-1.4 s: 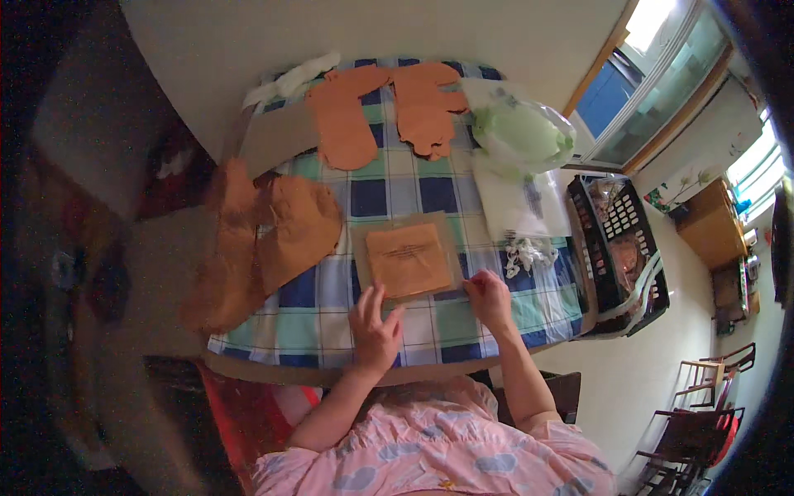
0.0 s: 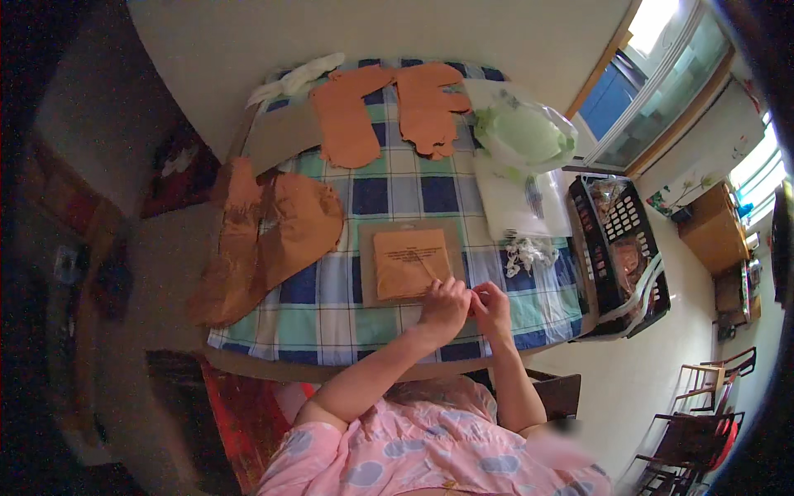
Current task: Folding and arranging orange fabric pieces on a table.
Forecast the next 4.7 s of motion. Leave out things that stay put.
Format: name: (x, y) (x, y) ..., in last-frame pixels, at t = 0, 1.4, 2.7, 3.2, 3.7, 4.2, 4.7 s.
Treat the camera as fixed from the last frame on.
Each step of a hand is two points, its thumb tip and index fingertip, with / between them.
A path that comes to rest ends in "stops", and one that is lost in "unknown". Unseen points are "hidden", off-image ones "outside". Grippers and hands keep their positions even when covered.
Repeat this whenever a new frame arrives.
clear plastic packet with folded orange foil: (411, 262) (412, 261) (416, 264) (416, 260) (417, 259) (421, 265) (188, 306)
left hand: (463, 306)/(463, 301) (331, 302)/(327, 281) (365, 300)/(363, 292) (386, 313)/(382, 306) (382, 307)/(376, 301) (386, 252)/(383, 226) (153, 324)/(155, 316)
right hand: (469, 292)/(470, 296) (476, 310)/(471, 295) (473, 280)/(474, 276) (477, 273)/(478, 267) (475, 269)/(478, 268) (457, 289)/(458, 289) (464, 281)/(461, 277)

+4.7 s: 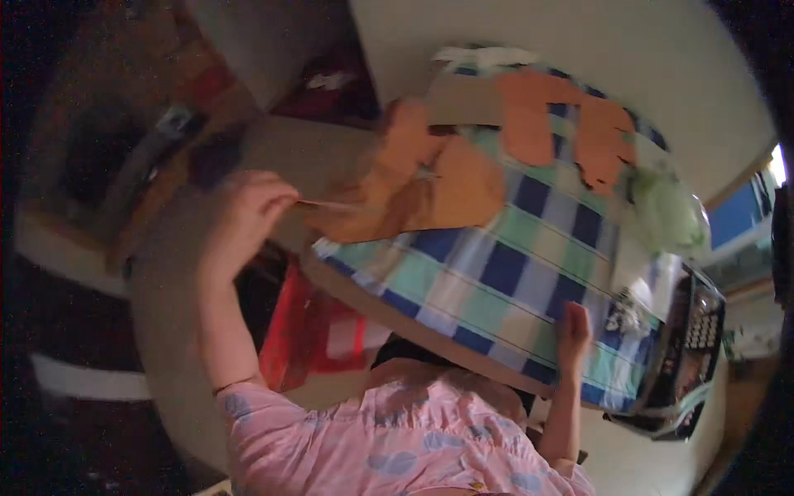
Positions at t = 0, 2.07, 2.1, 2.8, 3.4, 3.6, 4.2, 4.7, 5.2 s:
large V-shaped orange foil piece with triangular hole: (416, 192) (416, 192) (416, 192) (416, 192) (414, 194) (411, 189) (449, 191) (419, 185) (410, 189)
left hand: (285, 204)/(291, 198) (252, 267)/(255, 255) (251, 268)/(253, 255) (289, 234)/(267, 216) (477, 218)/(471, 217) (475, 212)/(467, 212) (457, 122)/(453, 124) (486, 199)/(483, 187) (466, 213)/(461, 211)
right hand: (568, 313)/(567, 307) (565, 311)/(564, 307) (565, 311)/(563, 307) (552, 297)/(550, 292) (511, 241)/(510, 232) (504, 229)/(501, 215) (507, 231)/(508, 220) (509, 227)/(508, 216) (501, 228)/(500, 210)

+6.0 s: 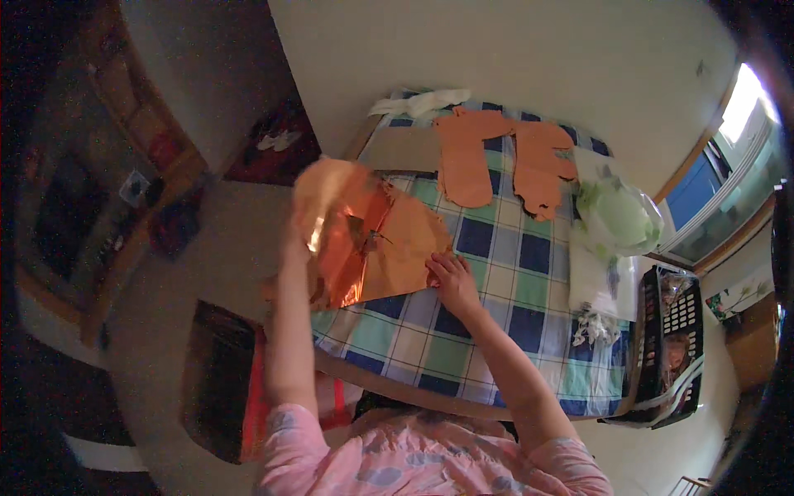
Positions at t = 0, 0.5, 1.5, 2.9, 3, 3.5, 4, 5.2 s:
large V-shaped orange foil piece with triangular hole: (337, 229) (301, 195) (440, 229) (491, 294) (488, 294) (483, 293) (501, 267) (456, 234)
F-shaped orange foil piece with lobed edges: (540, 167) (540, 167) (540, 167) (540, 167) (540, 167) (540, 167) (545, 166) (598, 99)
left hand: (296, 203)/(306, 200) (235, 171)/(228, 177) (477, 303)/(482, 300) (427, 280)/(415, 258) (428, 280)/(418, 260) (428, 278)/(420, 263) (462, 256)/(461, 238) (528, 229)/(532, 213)
right hand: (433, 281)/(430, 262) (452, 282)/(445, 266) (512, 299)/(511, 280) (564, 304)/(582, 290) (567, 303)/(584, 288) (555, 251)/(561, 243) (533, 205)/(536, 204) (622, 118)/(627, 109)

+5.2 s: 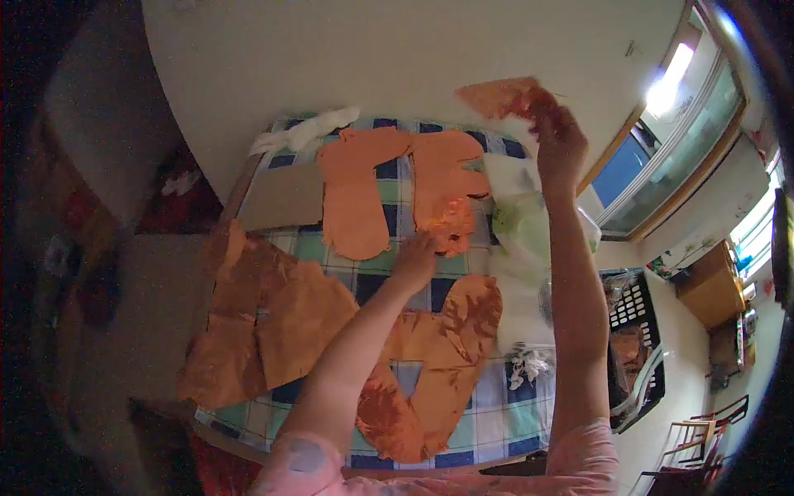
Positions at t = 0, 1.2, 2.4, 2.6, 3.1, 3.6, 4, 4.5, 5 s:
F-shaped orange foil piece with lobed edges: (506, 99) (406, 351) (416, 360) (412, 374) (393, 356) stops
left hand: (433, 258)/(435, 238) (384, 417)/(388, 395) (402, 417)/(405, 393) (373, 330)/(374, 313) (360, 244)/(356, 244) (351, 236)/(351, 227) (353, 243)/(352, 231) (354, 238)/(352, 232) (358, 237)/(356, 234)
right hand: (540, 120)/(547, 107) (419, 362)/(420, 337) (431, 369)/(433, 344) (414, 319)/(414, 287) (372, 265)/(364, 243) (372, 243)/(372, 242) (374, 239)/(377, 238) (374, 233)/(373, 234) (378, 234)/(377, 231)

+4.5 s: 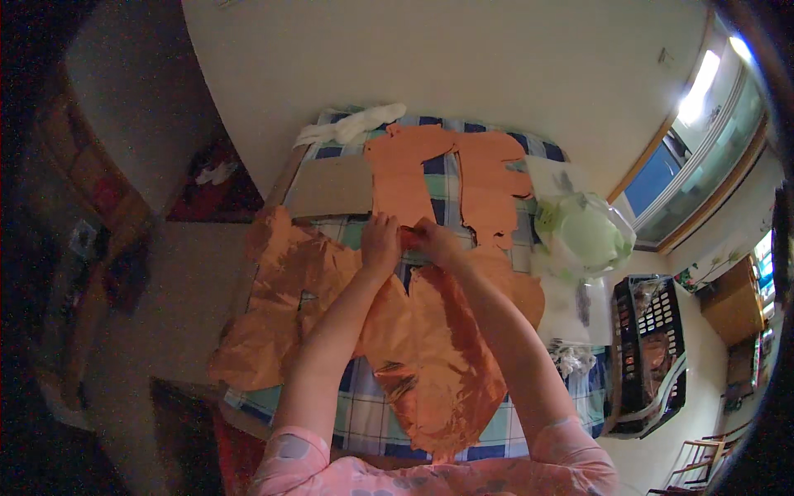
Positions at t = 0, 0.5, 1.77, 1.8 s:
L-shaped orange foil piece: (401, 180) (402, 177) (406, 160) (404, 153)
right hand: (417, 227)/(415, 229) (421, 229)/(420, 225) (456, 164)/(458, 163) (461, 150)/(461, 151)

